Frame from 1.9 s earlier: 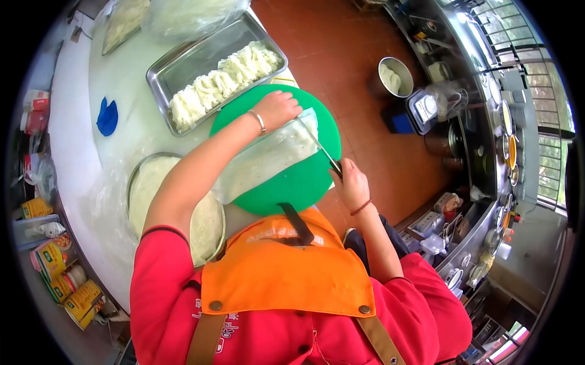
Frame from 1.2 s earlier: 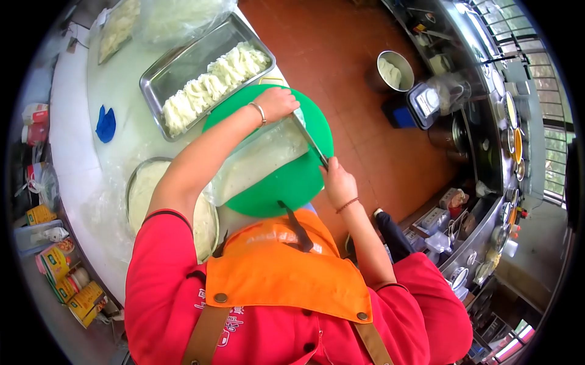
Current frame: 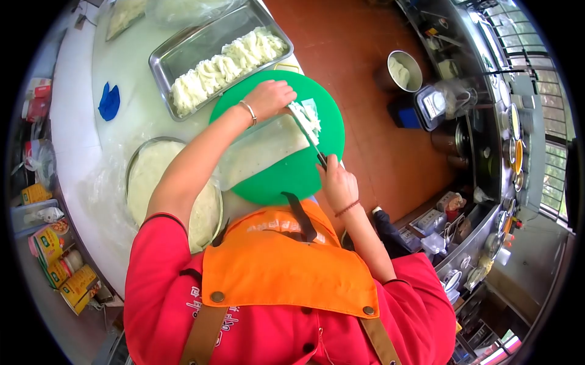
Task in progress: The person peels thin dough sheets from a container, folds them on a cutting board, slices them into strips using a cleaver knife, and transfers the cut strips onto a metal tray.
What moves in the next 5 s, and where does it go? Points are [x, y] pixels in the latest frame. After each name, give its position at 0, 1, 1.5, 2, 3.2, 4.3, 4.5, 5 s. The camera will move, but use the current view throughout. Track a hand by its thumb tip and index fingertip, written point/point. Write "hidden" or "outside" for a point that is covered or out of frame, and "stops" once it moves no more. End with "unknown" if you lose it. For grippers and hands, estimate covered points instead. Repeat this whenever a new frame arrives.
steel cleaver with black handle: [306, 133] [285, 142] [275, 142] [266, 148] [248, 157] [253, 158] [251, 158] [348, 128]
left hand: [287, 112]/[287, 102] [268, 127]/[266, 115] [258, 130]/[255, 118] [250, 136]/[246, 123] [231, 145]/[224, 134] [232, 153]/[239, 153] [241, 154]/[244, 152] [241, 156]/[243, 154]
right hand: [318, 166]/[330, 164] [300, 174]/[312, 171] [289, 176]/[299, 173] [282, 179]/[293, 175] [264, 183]/[274, 178] [274, 181]/[279, 192] [273, 182]/[278, 191] [353, 157]/[354, 164]

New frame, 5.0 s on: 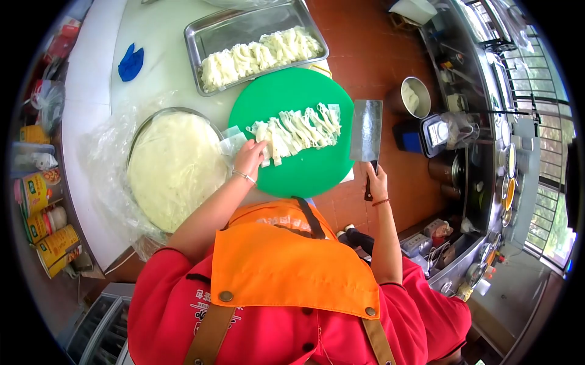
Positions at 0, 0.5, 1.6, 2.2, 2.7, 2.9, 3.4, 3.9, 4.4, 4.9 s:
steel cleaver with black handle: [367, 137] [307, 142] [243, 27] [320, 119] [313, 125] [312, 123] [316, 121] [312, 120] [299, 136] [296, 133]
thin white dough sheet: [231, 143] [231, 143] [231, 143] [235, 149] [243, 157] [249, 159] [283, 147] [279, 137] stops
bunch of white dough strips: [297, 131] [292, 130] [217, 36] stops
left hand: [264, 142]/[264, 141] [295, 128]/[284, 125] [210, 63]/[205, 57] [237, 141]/[232, 127] [246, 154]/[245, 143] [257, 164]/[258, 155] [286, 139]/[294, 130] [266, 124]/[270, 109] [283, 110]/[296, 105] [286, 128]/[288, 113]
right hand: [367, 164]/[366, 171] [317, 172]/[318, 174] [260, 53]/[268, 49] [329, 160]/[335, 159] [323, 163]/[330, 160] [324, 162]/[331, 160] [327, 162]/[336, 162] [323, 157]/[330, 155] [311, 170]/[319, 169] [306, 164]/[315, 164]

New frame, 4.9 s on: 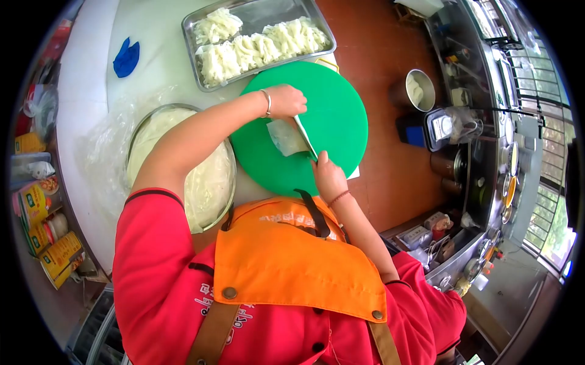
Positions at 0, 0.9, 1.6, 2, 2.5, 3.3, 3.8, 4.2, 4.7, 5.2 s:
steel cleaver with black handle: [302, 130] [302, 135] [302, 138] [295, 135] [296, 122] [284, 125] [281, 128] [297, 148] [303, 141] [345, 139]
thin white dough sheet: [286, 136] [286, 136] [286, 136] [286, 136] [287, 140] [281, 144] [277, 144] [277, 143] hidden hidden
left hand: [292, 125]/[294, 110] [289, 122]/[290, 108] [287, 125]/[285, 110] [282, 115]/[293, 103] [273, 146]/[283, 136] [272, 144]/[282, 137] [270, 145]/[277, 137] [272, 146]/[277, 138] [271, 115]/[288, 122] [285, 142]/[265, 119]
right hand: [312, 163]/[322, 163] [313, 171]/[325, 171] [317, 174]/[329, 173] [305, 170]/[318, 169] [313, 164]/[323, 161] [301, 165]/[310, 165] [297, 168]/[308, 167] [314, 182]/[321, 181] [320, 172]/[319, 180] [348, 168]/[347, 174]

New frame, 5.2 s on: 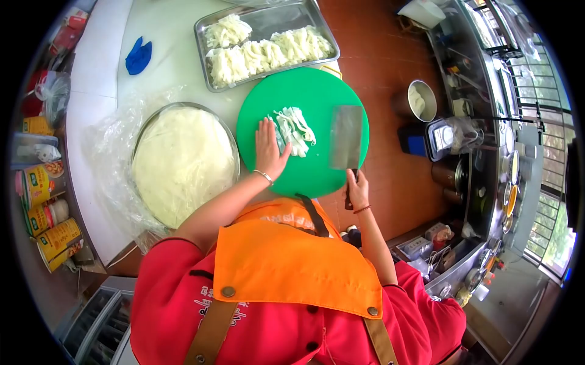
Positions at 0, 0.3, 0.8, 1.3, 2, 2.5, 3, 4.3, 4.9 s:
steel cleaver with black handle: [346, 142] [296, 141] [267, 47] [302, 102] stops
small bunch of white dough strips: [293, 130] [281, 121] [238, 18] [243, 31] stops
thin white dough sheet: hidden hidden hidden hidden [191, 164] [183, 169] [194, 183] [195, 184] [208, 200]
left hand: [289, 143]/[270, 120] [300, 136]/[279, 112] [246, 28]/[244, 13] [180, 110]/[176, 97] [162, 134]/[156, 129] [172, 134]/[170, 129] [181, 185]/[179, 179] [166, 207]/[160, 207] [158, 218]/[159, 222]
right hand: [349, 170]/[348, 177] [300, 172]/[306, 178] [271, 77]/[281, 85] [328, 129]/[337, 127] [331, 129]/[332, 123] [272, 145]/[272, 138] [200, 150]/[203, 151] [217, 150]/[219, 145] [261, 184]/[252, 183]

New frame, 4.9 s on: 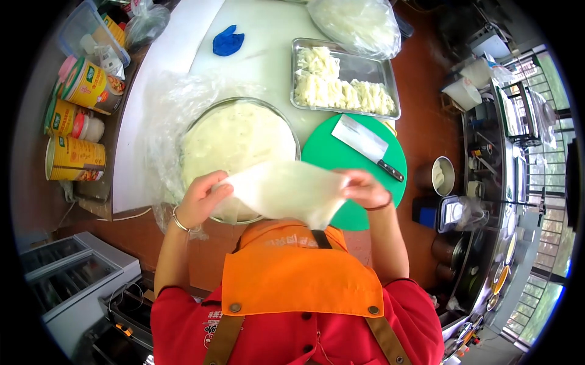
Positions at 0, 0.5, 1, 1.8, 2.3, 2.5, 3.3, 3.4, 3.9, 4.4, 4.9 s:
thin white dough sheet: [288, 190] [362, 182] [346, 177] stops
thin white dough sheet: hidden hidden hidden [247, 160] [245, 158] [246, 160] [244, 159] [244, 158] [242, 172] [239, 175] [242, 180]
left hand: [230, 186]/[225, 191] [320, 183]/[316, 179] [304, 157]/[308, 151] [226, 105]/[221, 108] [226, 105]/[223, 105] [227, 107]/[223, 108] [227, 101]/[226, 101] [228, 99]/[226, 98] [261, 165]/[259, 161] [207, 184]/[206, 181] [218, 202]/[212, 192]
right hand: [344, 191]/[335, 188] [411, 197]/[410, 197] [395, 170]/[401, 163] [389, 152]/[388, 150] [380, 165]/[381, 157] [373, 168]/[375, 161] [369, 174]/[370, 167] [368, 172]/[369, 166] [271, 149]/[266, 155] [277, 150]/[275, 150] [277, 149]/[274, 135]

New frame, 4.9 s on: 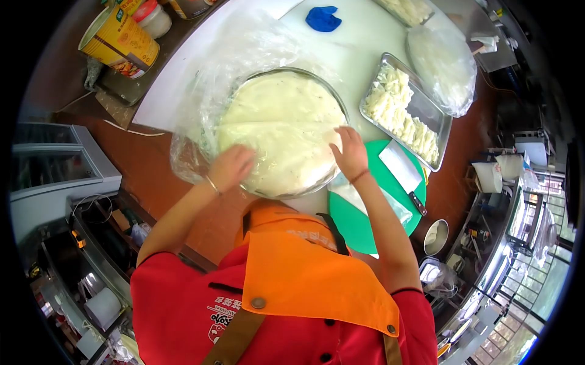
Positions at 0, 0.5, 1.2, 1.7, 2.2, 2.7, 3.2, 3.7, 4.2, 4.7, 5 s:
thin white dough sheet: [285, 155] [283, 153] [367, 176] [383, 212] [379, 203] [372, 197] stops
left hand: [250, 164]/[250, 151] [240, 147]/[234, 140] [309, 163]/[308, 156] [354, 188]/[353, 184] [359, 184]/[371, 175] [354, 209]/[368, 192] [351, 209]/[366, 194] [346, 208]/[362, 191] stops
right hand: [333, 144]/[338, 129] [336, 134]/[338, 130] [419, 198]/[413, 189] [415, 234]/[414, 232] [422, 208]/[425, 205] [414, 202]/[413, 201] stops

